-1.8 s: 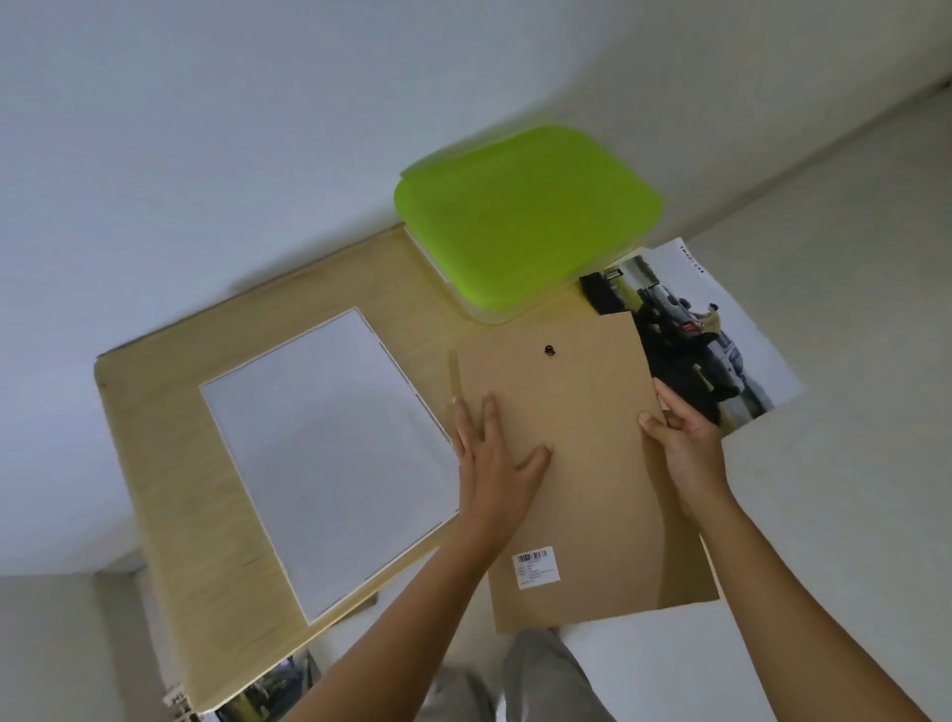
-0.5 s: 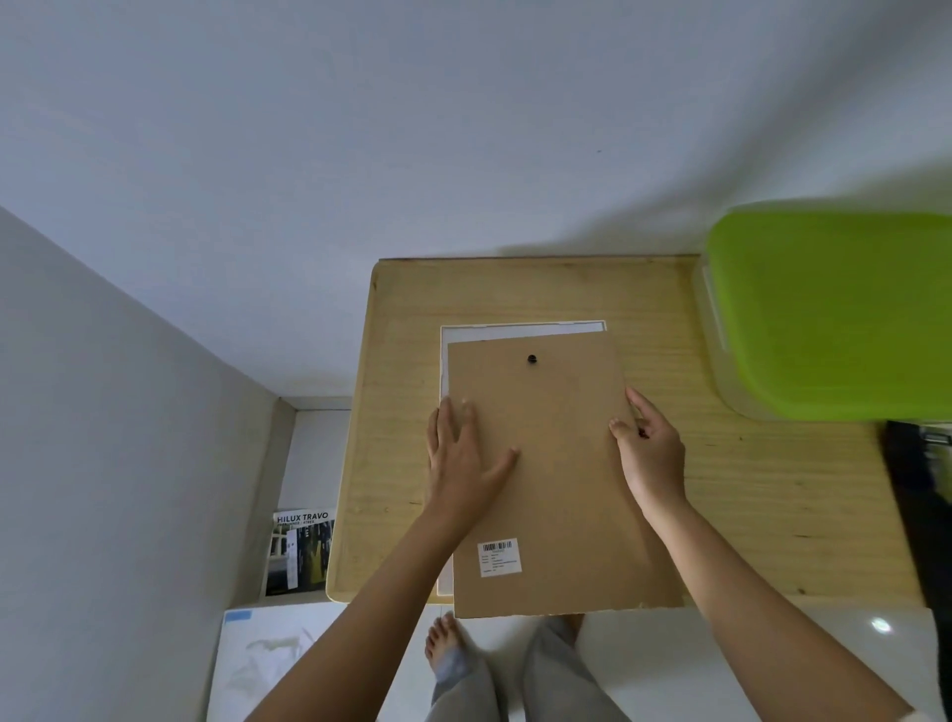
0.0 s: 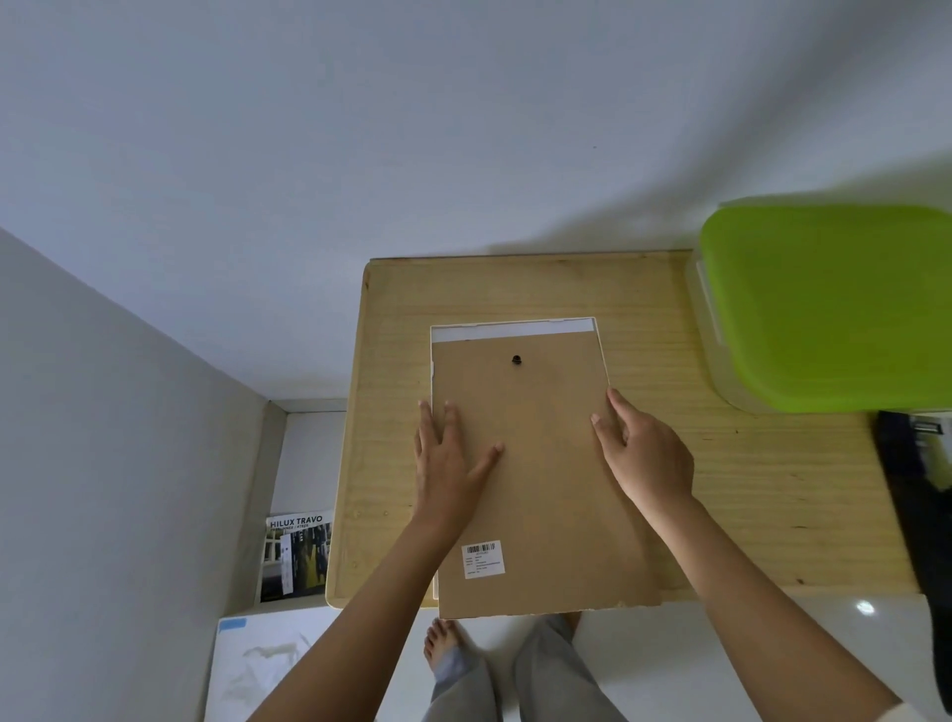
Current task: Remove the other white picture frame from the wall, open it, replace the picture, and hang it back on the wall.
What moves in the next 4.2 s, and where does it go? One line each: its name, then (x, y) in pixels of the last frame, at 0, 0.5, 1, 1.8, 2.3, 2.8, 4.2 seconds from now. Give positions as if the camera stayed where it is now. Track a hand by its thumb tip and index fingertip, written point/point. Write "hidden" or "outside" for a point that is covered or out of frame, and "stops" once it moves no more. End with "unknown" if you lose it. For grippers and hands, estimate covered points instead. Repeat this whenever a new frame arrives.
brown cardboard backing board: (533, 466) (532, 464) (528, 454) stops
left hand: (501, 438)/(446, 396) (492, 445)/(434, 396) (490, 432)/(434, 392) (500, 475)/(434, 400) (486, 543)/(430, 439) (473, 541)/(425, 460) (455, 551)/(417, 478)
right hand: (602, 412)/(613, 386) (587, 424)/(602, 387) (582, 410)/(600, 377) (567, 447)/(605, 393) (588, 540)/(615, 445) (572, 524)/(613, 456) (596, 505)/(608, 484)

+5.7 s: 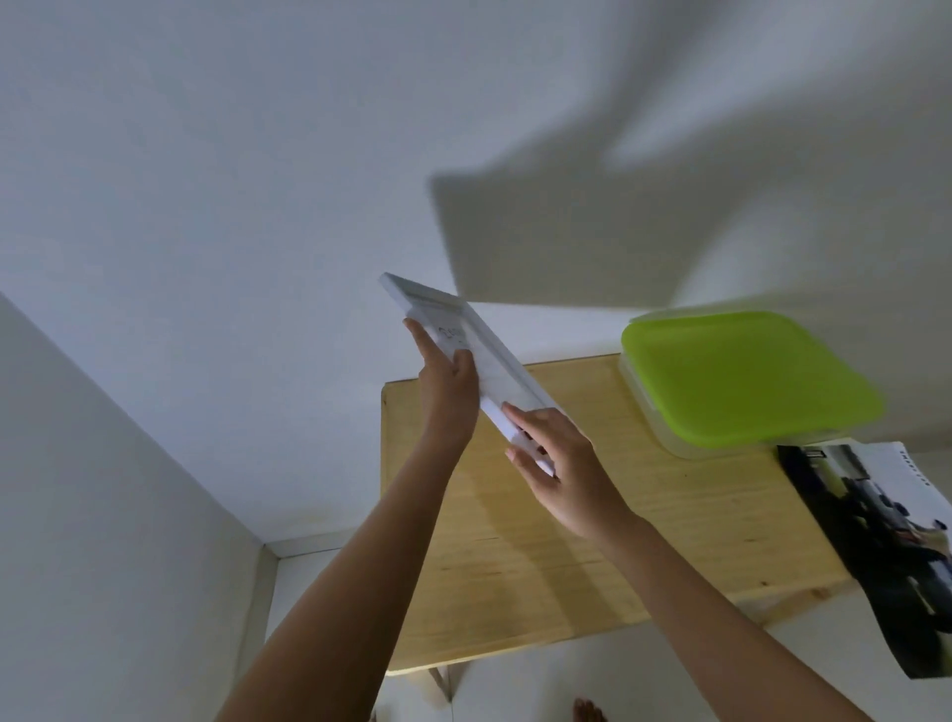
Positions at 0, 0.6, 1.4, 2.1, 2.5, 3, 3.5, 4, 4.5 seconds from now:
white A4 document frame: (479, 365) (499, 389) outside outside (559, 18) outside outside outside outside
left hand: (457, 357)/(408, 320) (409, 342)/(394, 313) outside outside outside outside outside outside outside
right hand: (510, 445)/(503, 404) (591, 374)/(582, 352) outside outside outside outside outside outside outside

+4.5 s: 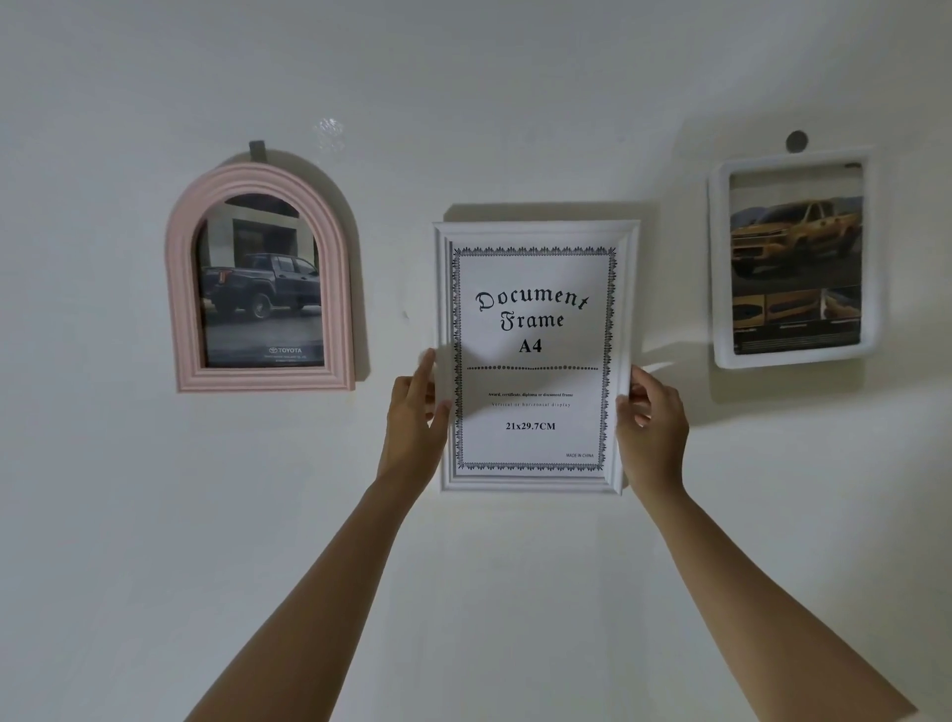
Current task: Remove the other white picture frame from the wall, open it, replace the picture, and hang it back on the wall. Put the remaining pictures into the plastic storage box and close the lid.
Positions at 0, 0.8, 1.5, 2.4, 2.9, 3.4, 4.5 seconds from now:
white A4 document frame: (533, 360) (489, 438) stops
left hand: (446, 395)/(429, 345) (608, 559)/(603, 515) outside outside outside outside outside
right hand: (627, 400)/(627, 368) (749, 555)/(735, 523) outside outside outside outside outside

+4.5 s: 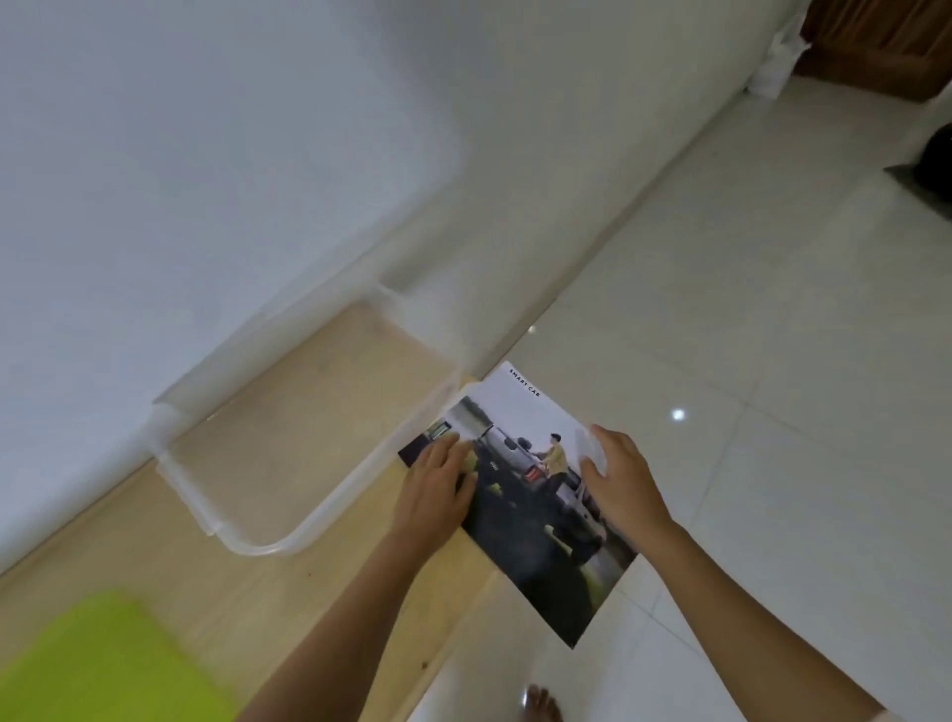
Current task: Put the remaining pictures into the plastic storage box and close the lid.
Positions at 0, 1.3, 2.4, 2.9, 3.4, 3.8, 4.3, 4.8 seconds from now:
picture of man with pickup truck: (528, 494) (552, 522) (348, 388) (309, 372) (347, 380) (331, 406) stops
left hand: (474, 466)/(469, 432) (491, 472)/(471, 434) (195, 429)/(200, 389) (197, 435)/(189, 400) (267, 451)/(258, 425) (254, 475)/(227, 453) (262, 443)/(226, 428) outside
right hand: (582, 452)/(591, 421) (597, 451)/(583, 425) (474, 319)/(468, 285) (396, 307)/(387, 268) (401, 302)/(386, 277) (382, 331)/(366, 308) (386, 343)/(373, 328) (87, 506)/(69, 461)

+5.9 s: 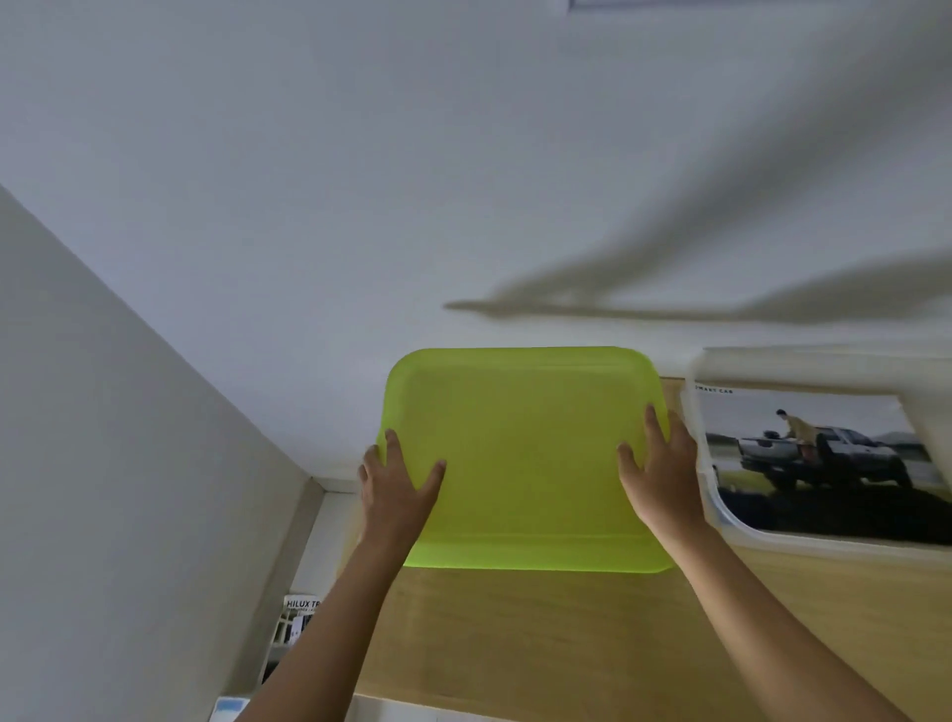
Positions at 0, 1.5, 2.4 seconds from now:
green plastic lid: (527, 457) (852, 454) (852, 454)
left hand: (440, 460)/(384, 429) (763, 452)/(697, 405) (755, 444)/(700, 401)
right hand: (624, 439)/(652, 401) outside outside

